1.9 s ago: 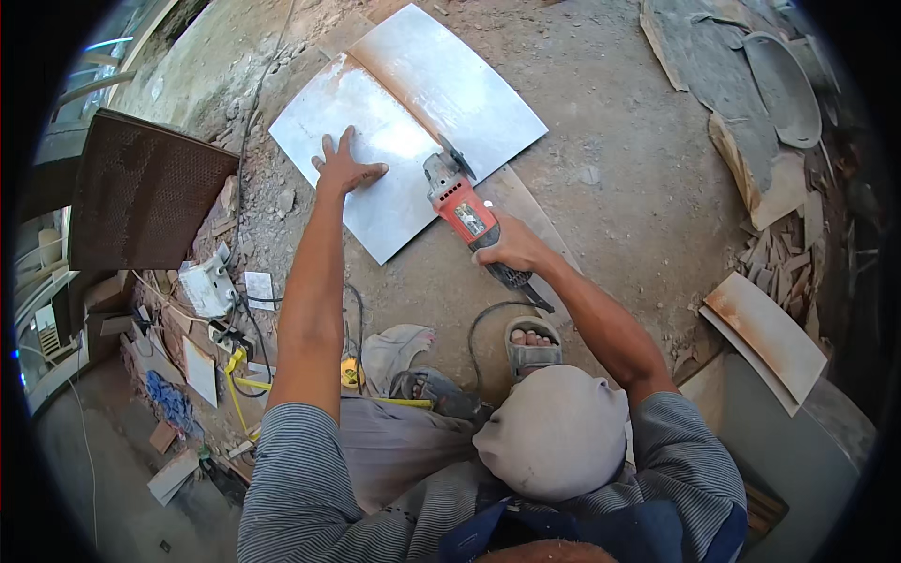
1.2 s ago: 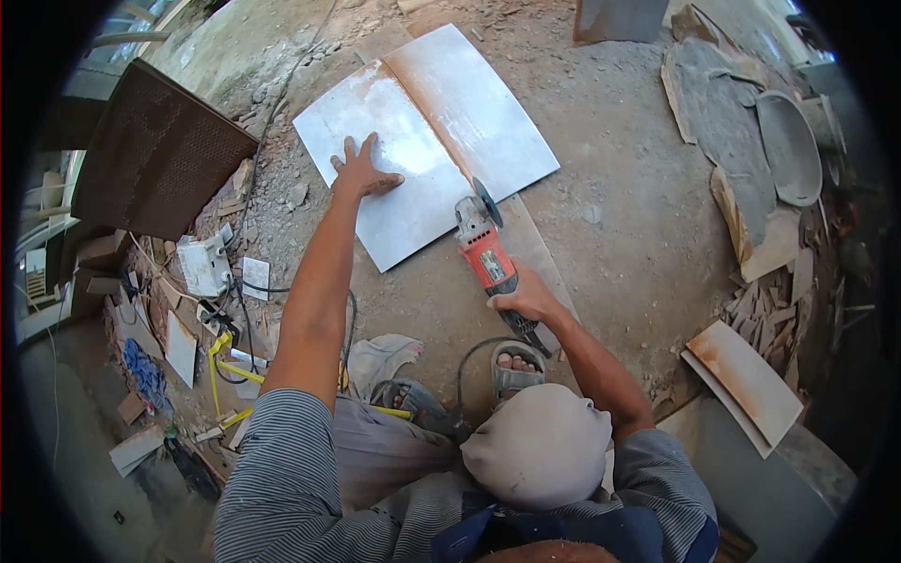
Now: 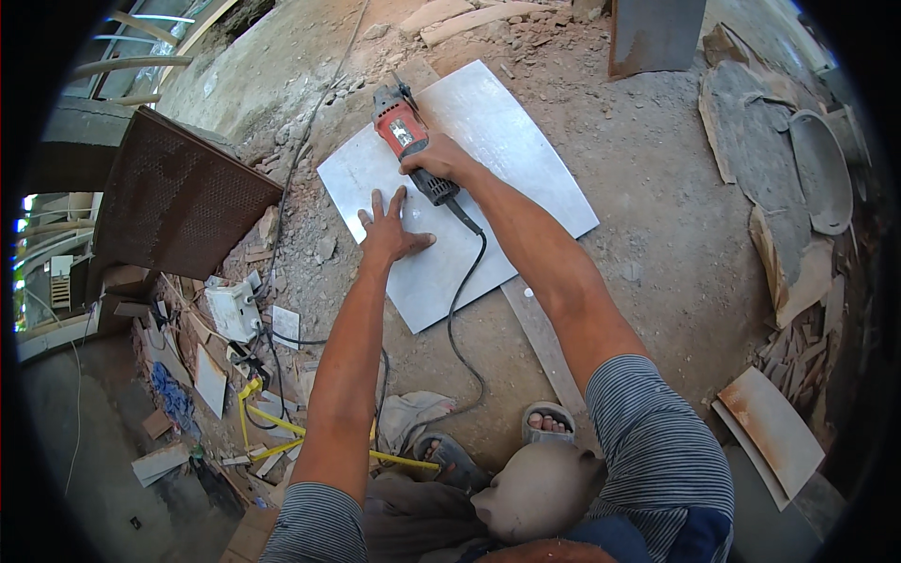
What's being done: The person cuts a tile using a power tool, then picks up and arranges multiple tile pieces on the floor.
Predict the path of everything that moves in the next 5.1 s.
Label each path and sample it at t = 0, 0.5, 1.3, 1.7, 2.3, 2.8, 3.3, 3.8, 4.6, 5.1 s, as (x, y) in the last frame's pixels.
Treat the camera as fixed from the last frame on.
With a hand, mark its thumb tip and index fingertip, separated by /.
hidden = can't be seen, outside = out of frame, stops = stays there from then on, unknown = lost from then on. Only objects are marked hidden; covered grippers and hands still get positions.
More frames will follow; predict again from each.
red angle grinder: (404, 137) (406, 136) (429, 168) (439, 183) (454, 207) (471, 228) (490, 252) (506, 277) (533, 310) (543, 329)
right hand: (405, 172)/(414, 157) (407, 167)/(416, 154) (431, 209)/(444, 187) (441, 224)/(451, 203) (459, 249)/(466, 223) (476, 272)/(484, 243) (492, 297)/(501, 261) (508, 321)/(513, 290) (532, 355)/(537, 319) (539, 373)/(541, 333)

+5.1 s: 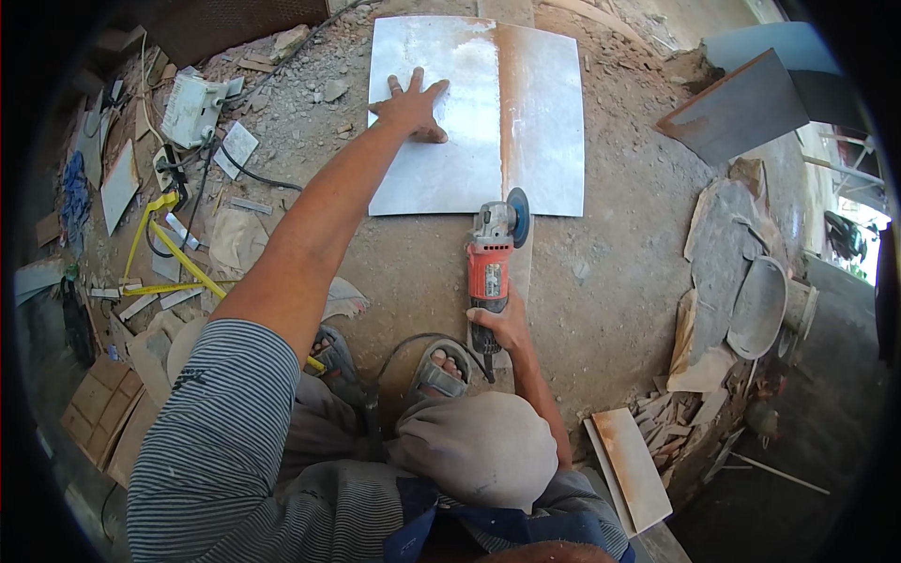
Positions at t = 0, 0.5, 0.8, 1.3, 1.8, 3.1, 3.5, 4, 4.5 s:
red angle grinder: (490, 273) (489, 68) (480, 41) (475, 44) (477, 53) (478, 64) (479, 99) (478, 47) (475, 39)
right hand: (470, 311)/(483, 276) (470, 100)/(482, 89) (459, 67)/(472, 60) (456, 70)/(466, 64) (457, 82)/(465, 82) (459, 96)/(466, 96) (463, 135)/(475, 120) (458, 74)/(464, 76) (456, 63)/(465, 61)

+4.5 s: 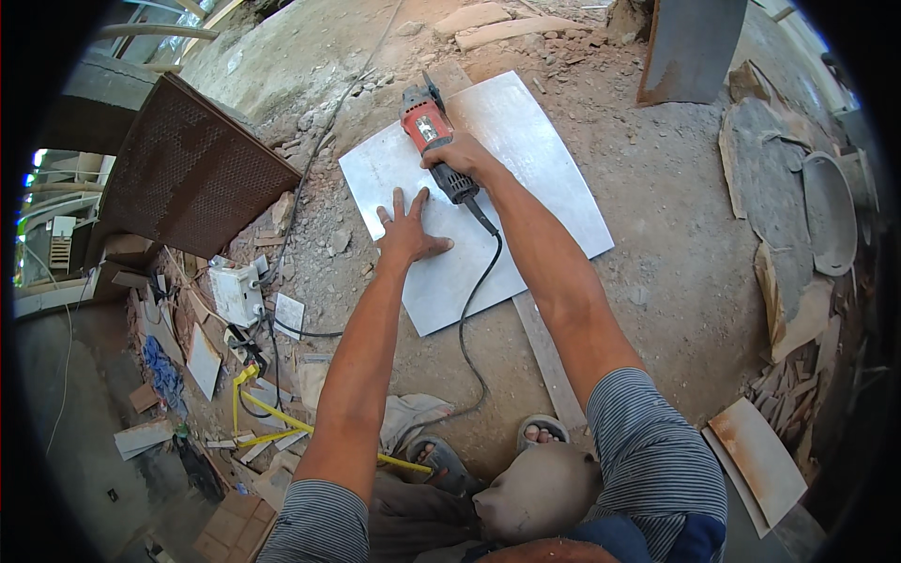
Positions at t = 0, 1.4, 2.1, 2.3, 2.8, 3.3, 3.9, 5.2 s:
red angle grinder: (429, 132) (453, 175) (455, 174) (466, 195) (465, 192) (474, 212) (470, 201) (480, 224)
right hand: (426, 165)/(434, 156) (454, 217)/(462, 204) (456, 214)/(463, 204) (468, 237)/(477, 216) (468, 232)/(474, 212) (477, 257)/(483, 233) (472, 243)/(478, 223) (482, 269)/(489, 246)

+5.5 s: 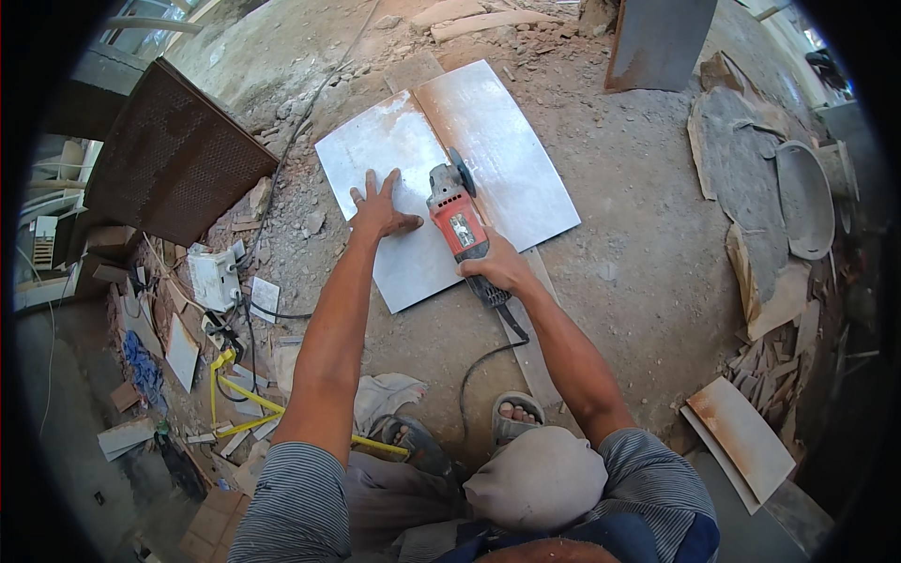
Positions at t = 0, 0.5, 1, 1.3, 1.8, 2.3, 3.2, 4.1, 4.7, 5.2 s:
red angle grinder: (460, 227) (455, 211) (462, 224) (461, 227) (462, 228) (467, 237) (472, 243) (480, 261) (483, 268) (486, 274)
right hand: (462, 269)/(471, 240) (457, 254)/(463, 232) (463, 267)/(471, 239) (463, 270)/(472, 243) (464, 272)/(474, 243) (469, 280)/(478, 250) (472, 288)/(481, 257) (482, 306)/(489, 273) (484, 312)/(490, 279) (486, 316)/(494, 284)

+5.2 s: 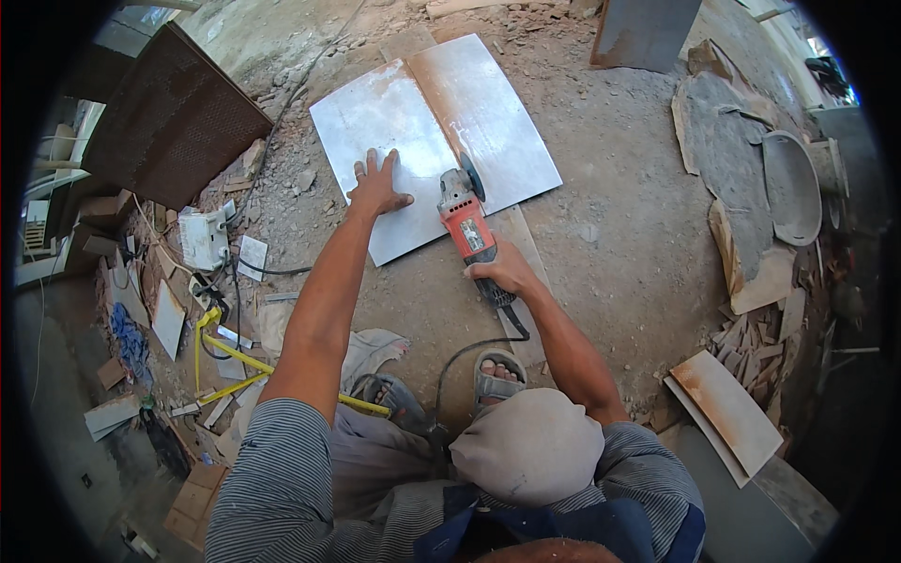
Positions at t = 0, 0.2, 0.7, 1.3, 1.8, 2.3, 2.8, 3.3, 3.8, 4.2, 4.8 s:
red angle grinder: (469, 231) (467, 224) (471, 234) (474, 237) (476, 244) (481, 248) (483, 252) stops
right hand: (468, 271)/(477, 242) (467, 266)/(474, 240) (471, 274)/(479, 245) (473, 278)/(480, 249) (477, 285)/(483, 256) (479, 289)/(484, 260) (481, 291)/(488, 261) stops

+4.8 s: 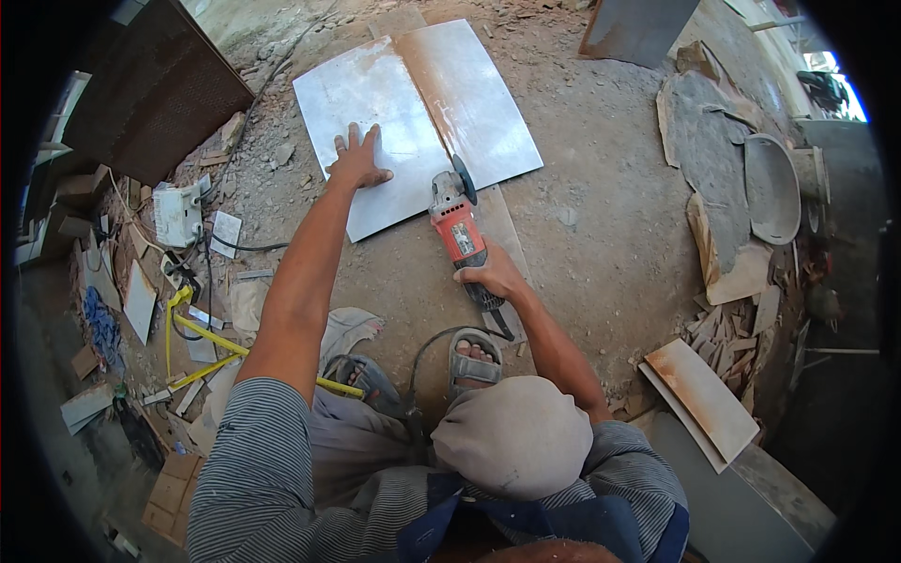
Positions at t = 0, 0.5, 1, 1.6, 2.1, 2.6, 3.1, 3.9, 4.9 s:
red angle grinder: (460, 235) (468, 250) (576, 220) (580, 243) (615, 224) (607, 212) (607, 212) (597, 221) (597, 221)
large glossy white tile: (372, 135) (372, 135) (372, 135) (372, 135) (372, 135) (375, 130) (385, 129) (394, 126) (359, 117)
right hand: (459, 276)/(466, 245) (467, 292)/(473, 261) (558, 260)/(556, 237) (564, 280)/(557, 255) (590, 250)/(623, 239) (584, 238)/(623, 226) (586, 241)/(626, 223) (480, 170)/(481, 112) (430, 150)/(448, 145)

